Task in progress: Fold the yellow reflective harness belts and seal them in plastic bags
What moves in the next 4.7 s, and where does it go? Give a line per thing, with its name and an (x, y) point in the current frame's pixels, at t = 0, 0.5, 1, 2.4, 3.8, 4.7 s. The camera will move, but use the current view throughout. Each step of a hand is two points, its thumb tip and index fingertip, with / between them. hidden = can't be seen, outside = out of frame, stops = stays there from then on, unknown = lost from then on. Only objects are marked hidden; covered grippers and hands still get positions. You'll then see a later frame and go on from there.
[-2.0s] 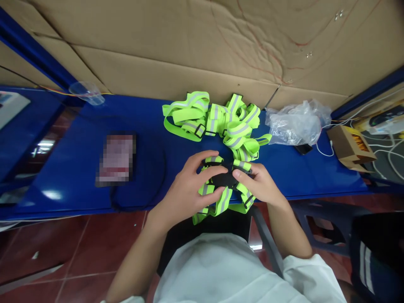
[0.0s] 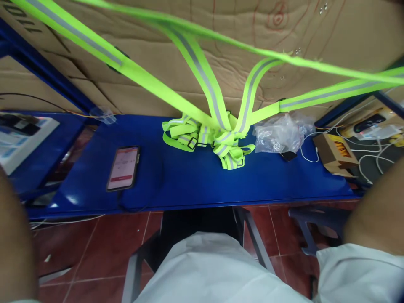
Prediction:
yellow reflective harness belt: hidden hidden hidden (216, 180) (212, 170) (230, 149)

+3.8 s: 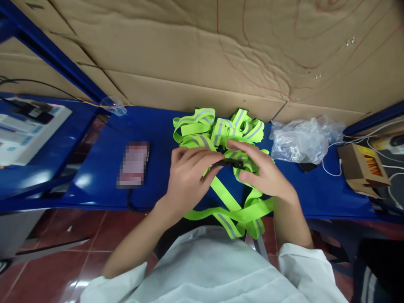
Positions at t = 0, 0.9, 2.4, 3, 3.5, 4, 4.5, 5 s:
yellow reflective harness belt: (229, 189) (251, 167) (219, 145) (218, 139) (221, 138) (230, 142) (236, 142) (239, 144)
left hand: (221, 165)/(225, 158) (230, 113)/(231, 88) (221, 86)/(221, 88) (214, 79)/(215, 80) unknown
right hand: (232, 177)/(226, 144) (273, 93)/(262, 75) (248, 106)/(243, 87) (230, 133)/(222, 108) (239, 106)/(236, 90) (260, 89)/(253, 106) (262, 103)/(253, 112) (255, 92)/(245, 107)

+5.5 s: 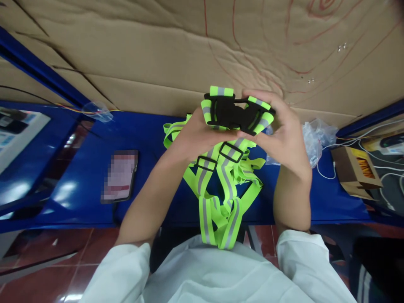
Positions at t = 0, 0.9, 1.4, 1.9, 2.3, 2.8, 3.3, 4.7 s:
yellow reflective harness belt: (227, 160) (247, 152) (236, 164) (237, 164) (238, 158) (226, 161) (233, 146) (247, 140)
left hand: (247, 132)/(248, 112) (270, 165)/(267, 157) (252, 164)/(251, 156) (256, 162)/(258, 154) (254, 167)/(253, 168) (247, 159)/(247, 154) (238, 168)/(243, 160) (245, 165)/(250, 158)
right hand: (234, 136)/(245, 92) (284, 92)/(276, 115) (257, 126)/(241, 119) (244, 128)/(251, 136) (245, 117)/(244, 125) (225, 139)/(222, 115) (233, 119)/(241, 131) (251, 119)/(246, 114)

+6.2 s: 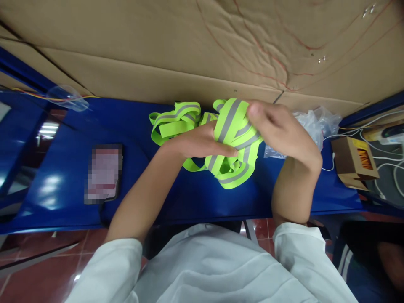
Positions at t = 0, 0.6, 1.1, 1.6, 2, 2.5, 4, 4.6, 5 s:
yellow reflective harness belt: (237, 139) (281, 113) (299, 106) (284, 107) (285, 97) (295, 95) (273, 109) (272, 109) (279, 101)
left hand: (238, 156)/(243, 142) (251, 171)/(252, 152) (234, 147)/(234, 134) (222, 139)/(217, 126) (246, 146)/(249, 107) (227, 128)/(242, 100) (253, 162)/(256, 121) (256, 165)/(259, 155) (264, 165)/(267, 146)
right hand: (238, 115)/(231, 114) (279, 88)/(286, 74) (325, 75)/(327, 63) (304, 81)/(313, 62) (310, 67)/(313, 56) (341, 61)/(312, 51) (252, 137)/(277, 52) (255, 117)/(273, 43) (258, 107)/(299, 22)

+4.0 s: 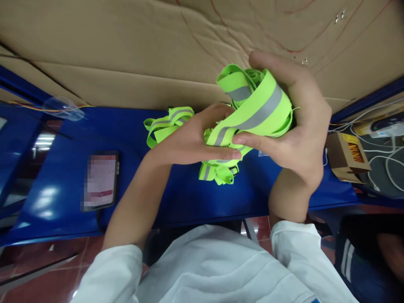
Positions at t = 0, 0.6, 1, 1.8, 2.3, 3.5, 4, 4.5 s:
yellow reflective harness belt: (252, 109) (253, 109) (260, 101) (229, 128) (216, 122) (221, 104) (203, 114) (271, 102)
left hand: (241, 159)/(243, 121) (246, 163)/(249, 154) (253, 162)/(257, 144) (229, 161)/(223, 162) (225, 155)/(224, 153) (215, 121)/(212, 83) unknown
right hand: (233, 135)/(244, 60) (234, 117)/(243, 51) (236, 108)/(263, 33) (232, 98)/(217, 125) unknown

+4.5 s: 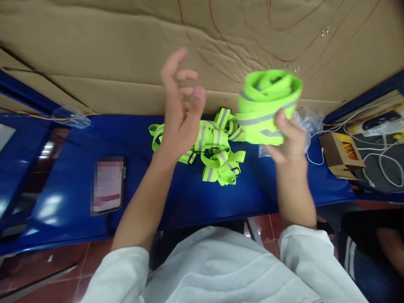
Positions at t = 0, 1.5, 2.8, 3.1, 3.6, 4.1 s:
yellow reflective harness belt: (268, 107) (312, 176) (231, 200) (232, 202) (231, 195) (227, 195)
clear plastic bag: hidden (253, 174) (183, 204) (179, 209) (179, 207) (183, 191)
left hand: (203, 94)/(195, 58) (225, 165)/(234, 165) (221, 224)/(224, 183) (223, 223)/(217, 182) (225, 208)/(226, 173) (216, 206)/(216, 176)
right hand: (276, 115)/(265, 110) (326, 177)/(322, 158) (226, 198)/(226, 196) (222, 204)/(223, 199) (222, 192)/(216, 189) (220, 189)/(212, 181)

